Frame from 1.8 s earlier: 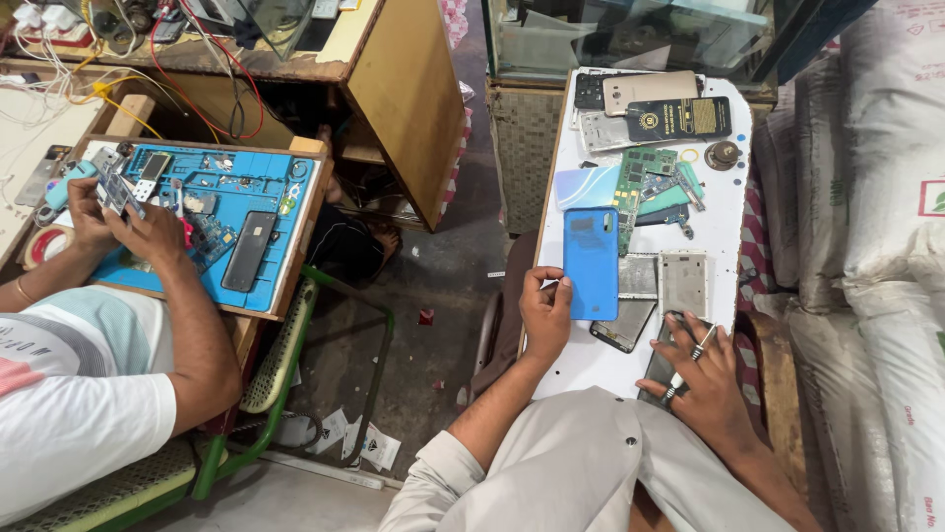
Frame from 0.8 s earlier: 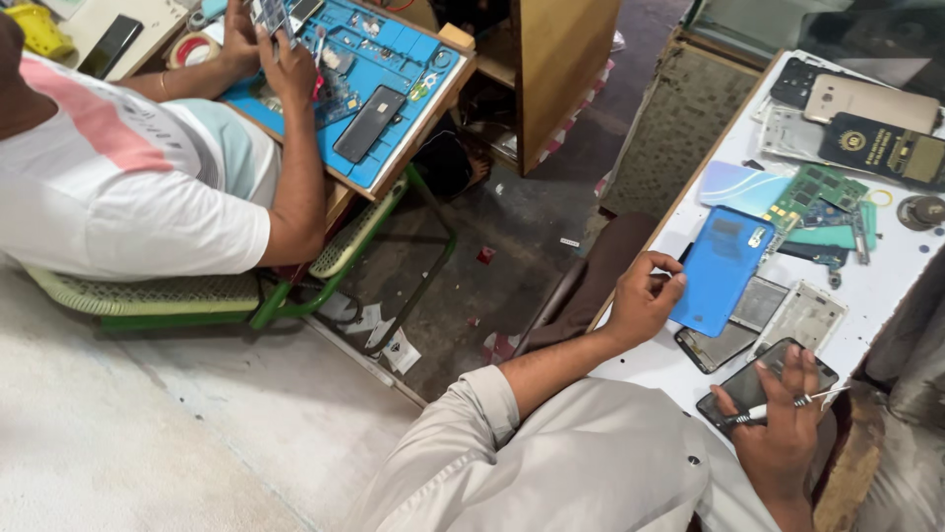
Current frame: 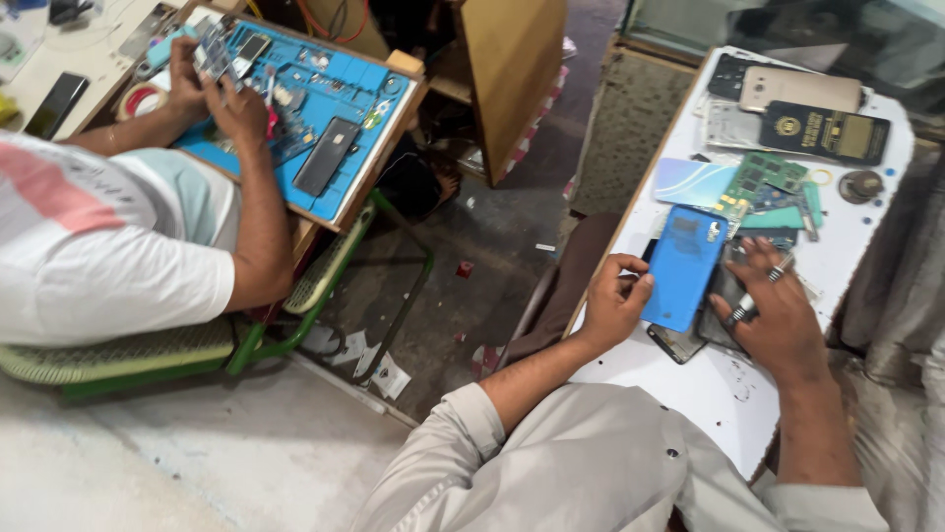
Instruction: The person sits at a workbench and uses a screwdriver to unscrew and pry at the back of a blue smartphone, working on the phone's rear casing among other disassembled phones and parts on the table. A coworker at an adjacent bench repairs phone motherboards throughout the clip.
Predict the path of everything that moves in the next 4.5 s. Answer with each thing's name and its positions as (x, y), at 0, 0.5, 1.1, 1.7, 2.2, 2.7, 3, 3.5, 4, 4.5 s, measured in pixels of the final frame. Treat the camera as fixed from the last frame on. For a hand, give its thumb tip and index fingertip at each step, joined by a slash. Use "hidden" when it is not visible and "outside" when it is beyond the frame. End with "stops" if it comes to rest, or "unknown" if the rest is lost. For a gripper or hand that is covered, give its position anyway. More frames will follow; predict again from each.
blue phone back cover: (684, 267) (672, 272) (684, 331) (662, 337) (664, 329) (663, 329) (665, 330) (665, 330) (644, 307) (642, 306)
screwdriver: (759, 290) (789, 321) (722, 405) (698, 383) (717, 384) (721, 386) (719, 385) (717, 385) (725, 409) (715, 416)
left hand: (649, 278)/(641, 268) (640, 282)/(633, 270) (661, 354)/(674, 312) (648, 343)/(655, 325) (648, 329)/(656, 318) (649, 327)/(660, 316) (649, 328)/(661, 316) (650, 327)/(663, 314) (632, 311)/(636, 295) (629, 312)/(633, 295)
right hand: (714, 298)/(732, 265) (761, 295)/(774, 276) (702, 373)/(715, 353) (678, 358)/(688, 341) (694, 357)/(703, 337) (704, 355)/(700, 340) (703, 355)/(698, 341) (699, 353)/(698, 338) (739, 402)/(710, 363) (703, 384)/(693, 380)

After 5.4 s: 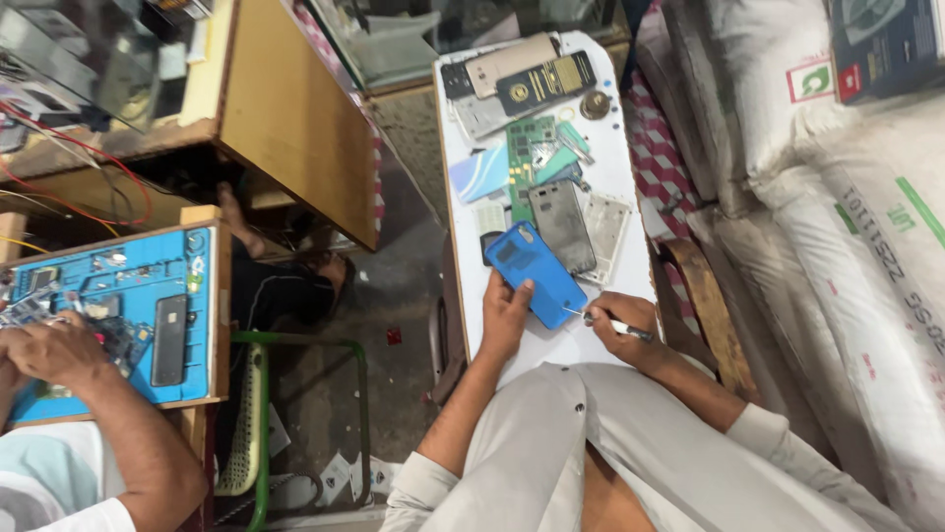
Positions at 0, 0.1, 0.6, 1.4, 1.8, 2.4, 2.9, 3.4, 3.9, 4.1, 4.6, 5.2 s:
blue phone back cover: (536, 275) (532, 276) (530, 280) (528, 277) (521, 276) (520, 274) (526, 274) (526, 279) (522, 275) (524, 277) (522, 279) (515, 274)
screwdriver: (613, 325) (616, 318) (625, 317) (604, 336) (619, 320) (629, 311) (614, 319) (616, 324) (623, 310) (618, 311) (615, 307) (611, 306)
left hand: (531, 282)/(523, 262) (538, 285)/(532, 268) (543, 283)/(556, 275) (539, 280)/(543, 273) (538, 282)/(537, 262) (534, 278)/(532, 268) (546, 282)/(541, 261) (545, 283)/(540, 272) (538, 279)/(541, 269) stops
right hand: (595, 308)/(591, 312) (597, 303)/(595, 307) (599, 304)/(598, 311) (589, 320)/(592, 324) (593, 307)/(596, 311) (598, 295)/(599, 308) (597, 301)/(598, 309) (594, 303)/(596, 306) (598, 294)/(591, 287) (596, 296)/(585, 279) stops

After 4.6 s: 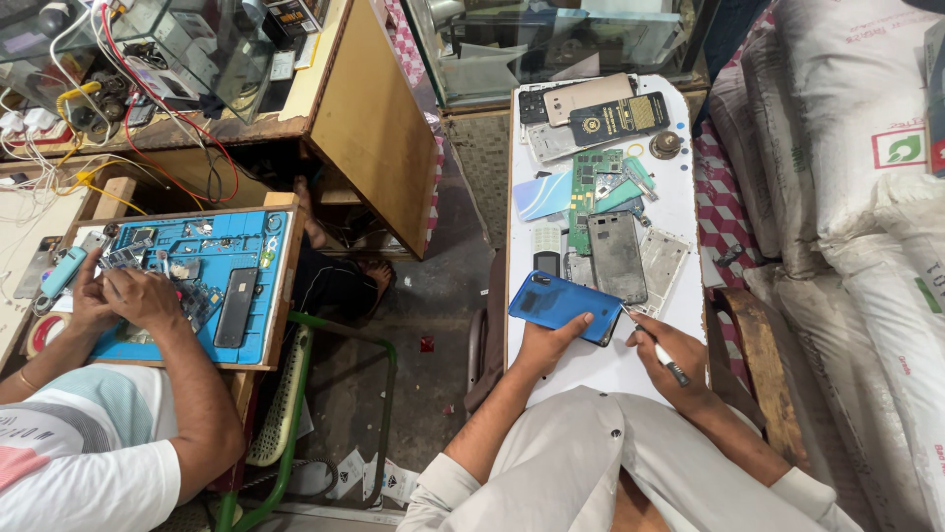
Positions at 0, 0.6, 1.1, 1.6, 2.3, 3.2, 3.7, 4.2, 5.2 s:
screwdriver: (659, 350) (655, 348) (652, 354) (654, 349) (640, 360) (646, 361) (658, 353) stops
right hand: (638, 335)/(634, 312) (631, 340)/(632, 310) (628, 343)/(627, 317) (627, 344)/(629, 321) (618, 349)/(615, 325) (623, 348)/(618, 328) (632, 339)/(629, 319) stops

